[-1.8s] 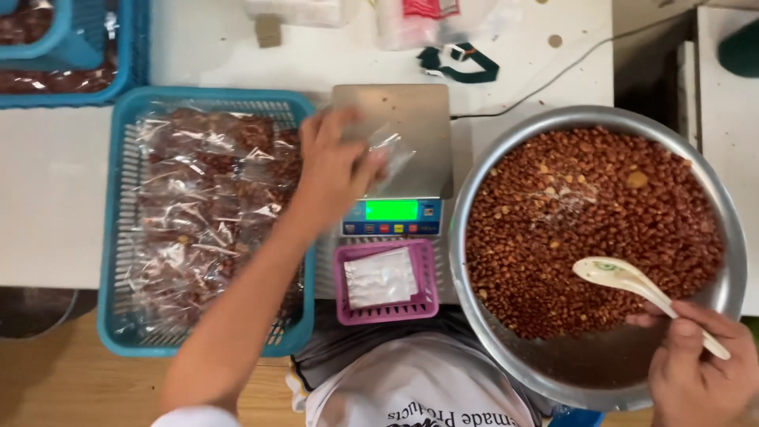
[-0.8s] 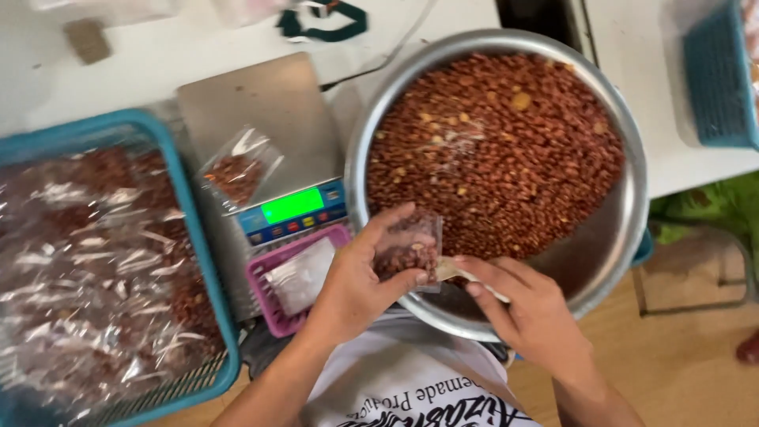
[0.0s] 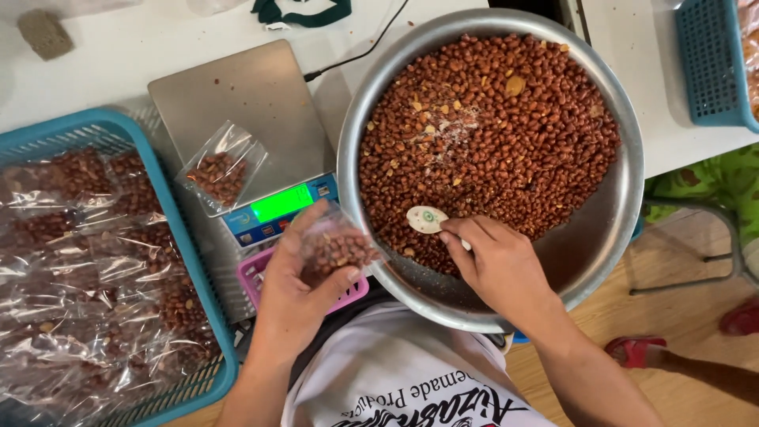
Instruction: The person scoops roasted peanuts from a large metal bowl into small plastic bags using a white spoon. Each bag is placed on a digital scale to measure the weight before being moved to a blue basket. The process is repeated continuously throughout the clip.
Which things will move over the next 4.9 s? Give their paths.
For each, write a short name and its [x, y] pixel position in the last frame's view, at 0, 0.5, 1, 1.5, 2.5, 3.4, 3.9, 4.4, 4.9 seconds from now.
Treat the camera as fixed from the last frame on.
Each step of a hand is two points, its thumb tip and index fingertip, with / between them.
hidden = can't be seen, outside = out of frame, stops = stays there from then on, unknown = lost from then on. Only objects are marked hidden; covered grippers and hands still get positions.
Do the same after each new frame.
white plastic spoon: [441, 225] [431, 225] [459, 228] [465, 230] [475, 224] [509, 207] [500, 212] [486, 189] [495, 184]
small clear plastic bag: [340, 249] [340, 250] [373, 246] [386, 242] [386, 243] [341, 241] [182, 124] outside outside
left hand: [357, 271]/[324, 202] [360, 271]/[346, 217] [386, 269]/[376, 215] [393, 265]/[388, 212] [397, 267]/[392, 213] [343, 230]/[352, 237] [225, 116]/[215, 104] outside outside
right hand: [445, 237]/[448, 232] [446, 228]/[444, 222] [480, 226]/[473, 222] [484, 226]/[481, 228] [505, 223]/[494, 223] [547, 231]/[541, 221] [531, 225]/[527, 215] [515, 192]/[512, 182] [535, 194]/[528, 182]

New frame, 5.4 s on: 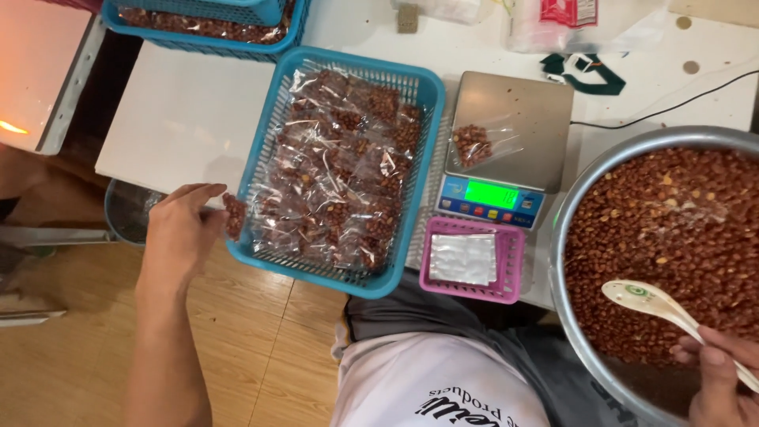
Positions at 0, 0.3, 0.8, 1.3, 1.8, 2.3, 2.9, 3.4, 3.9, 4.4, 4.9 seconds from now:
white plastic spoon: [672, 313] [682, 303] [729, 336] outside outside outside outside outside outside outside outside
large metal bowl of peanuts: [700, 285] [700, 285] [700, 285] [700, 285] outside outside [736, 322] [700, 308] [702, 316] [697, 296] [687, 279]
small clear plastic bag: [232, 213] [269, 210] [322, 230] [322, 230] hidden hidden hidden hidden hidden hidden hidden
left hand: [214, 215]/[224, 187] [259, 218]/[259, 185] [268, 218]/[281, 188] [515, 275]/[518, 251] [578, 244]/[577, 251] [602, 379]/[598, 384] [555, 313]/[545, 324] [538, 342]/[537, 347] [546, 355]/[550, 355] [527, 333]/[505, 272] [521, 268]/[521, 212]
right hand: [715, 336]/[707, 323] [732, 340]/[721, 321] outside outside outside outside outside outside outside outside outside

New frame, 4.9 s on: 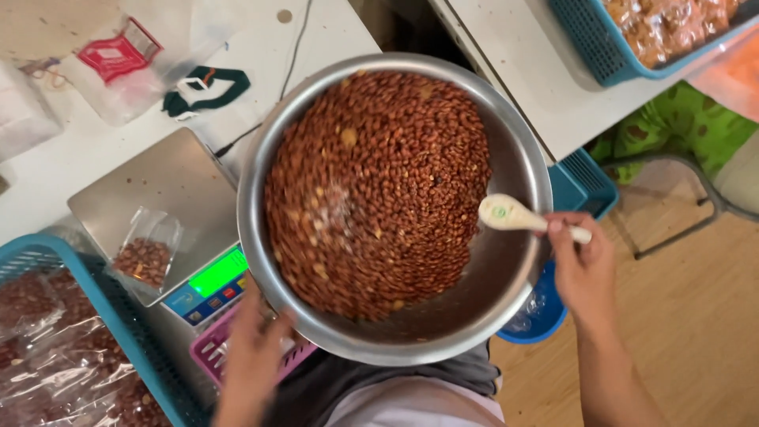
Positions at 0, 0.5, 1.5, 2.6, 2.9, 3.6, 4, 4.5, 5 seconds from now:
white plastic spoon: [530, 221] [552, 252] [547, 258] [571, 203] [586, 247] [577, 234] [557, 297] [596, 228] [598, 286]
large metal bowl of peanuts: [395, 209] [399, 221] [386, 234] [406, 236] [408, 233] [402, 236] [413, 228] [416, 232] [430, 237]
left hand: [292, 311]/[256, 265] [307, 340]/[269, 306] [313, 363]/[262, 326] [356, 366]/[292, 327] [329, 334]/[278, 282] [339, 353]/[281, 314] [298, 302]/[270, 269] [323, 328]/[277, 282] [326, 323]/[286, 279]
right hand: [555, 223]/[545, 224] [583, 261]/[575, 258] [580, 272]/[568, 266] [600, 208]/[593, 206] [611, 254]/[607, 251] [607, 245]/[597, 241] [590, 314]/[579, 302] [620, 243]/[613, 237] [623, 304]/[619, 295]

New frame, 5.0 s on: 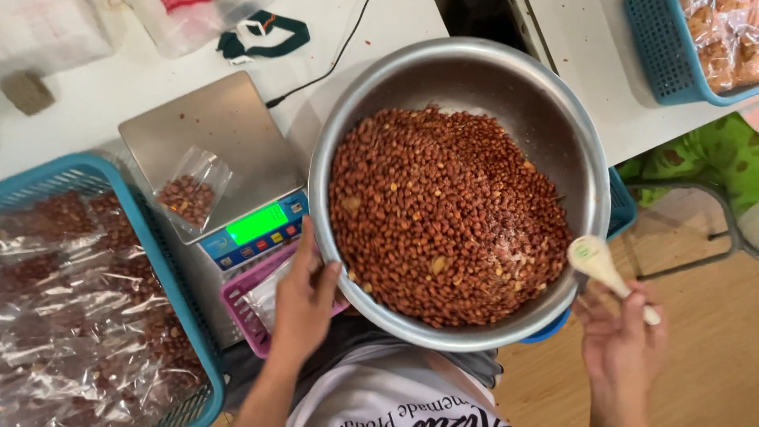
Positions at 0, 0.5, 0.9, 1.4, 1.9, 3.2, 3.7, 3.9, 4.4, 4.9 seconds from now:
white plastic spoon: [610, 276] [602, 267] [592, 270] [550, 223] [440, 120] [504, 190] [504, 203] [483, 214] [545, 181] [531, 159]
small clear plastic bag: hidden hidden hidden hidden [303, 294] [396, 228] [399, 231] [425, 231] [426, 229] [225, 170]
left hand: [337, 265]/[303, 215] [320, 213]/[307, 176] [319, 218]/[305, 179] [311, 321]/[294, 319] [307, 315]/[294, 316] [377, 220]/[373, 212] [384, 223]/[378, 215] [414, 232]/[406, 211] [442, 261]/[438, 210] [238, 155]/[216, 184]
right hand: [632, 296]/[628, 288] [628, 285]/[624, 278] [619, 285]/[616, 279] [581, 224]/[575, 220] [457, 119]/[445, 122] [528, 182]/[512, 180] [533, 196]/[515, 194] [511, 210]/[494, 206] [576, 218]/[572, 205] [566, 172]/[560, 160]

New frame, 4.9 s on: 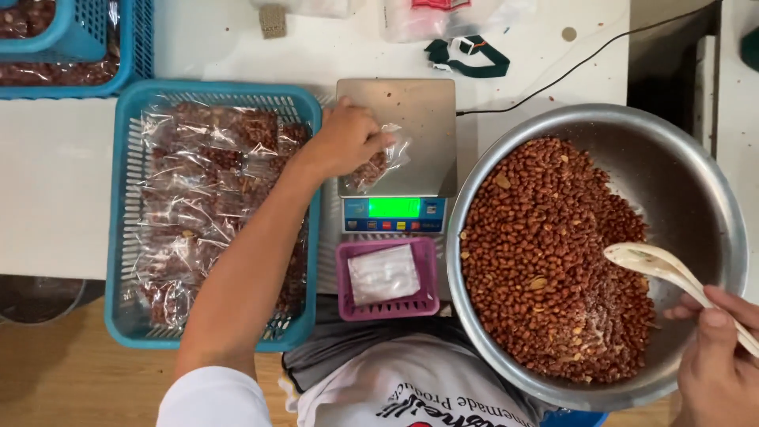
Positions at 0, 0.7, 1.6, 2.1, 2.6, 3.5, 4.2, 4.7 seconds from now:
white plastic spoon: [678, 275] [591, 241] [667, 251] [637, 229] [616, 213] [589, 210] [659, 287] [649, 308]
small clear plastic bag: [377, 148] [418, 241] [523, 262] [149, 247] [166, 260] hidden hidden hidden
small clear plastic bag: hidden hidden hidden hidden hidden [380, 342] [520, 293] [572, 299]
left hand: [399, 141]/[366, 157] [429, 273]/[394, 185] [521, 272]/[531, 247] [119, 239]/[112, 211] [159, 295]/[156, 277] [388, 323]/[365, 328] [511, 267]/[515, 259] [565, 320]/[578, 273]
right hand: [719, 307]/[711, 291] [613, 243]/[601, 237] [701, 293]/[692, 281] unknown

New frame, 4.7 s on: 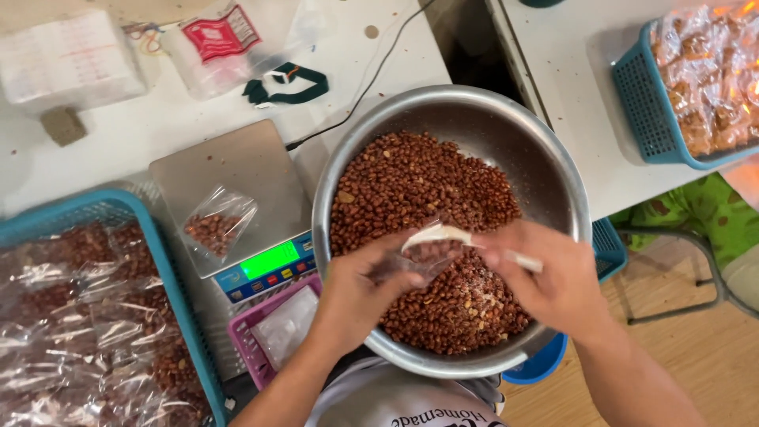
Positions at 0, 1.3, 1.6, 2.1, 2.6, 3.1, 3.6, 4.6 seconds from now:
white plastic spoon: [467, 240] [446, 190] [444, 191] [446, 206] [491, 154] [482, 168] [436, 168] [482, 211]
small clear plastic bag: [421, 256] [246, 227] [328, 260] [386, 256] [107, 373] hidden hidden hidden
small clear plastic bag: hidden hidden hidden hidden hidden hidden [302, 318] [429, 233]
left hand: [421, 277]/[418, 232] [273, 241]/[200, 196] [344, 285]/[307, 211] [398, 280]/[379, 213] [104, 380]/[112, 353] [250, 329]/[230, 325] [319, 336]/[299, 347] [431, 243]/[426, 214]
right hand: [490, 257]/[476, 247] [463, 187]/[461, 184] [464, 184]/[456, 183] [472, 219]/[461, 216] [521, 175]/[513, 161] [508, 171]/[502, 163] [444, 165]/[435, 163] [506, 212]/[495, 208]

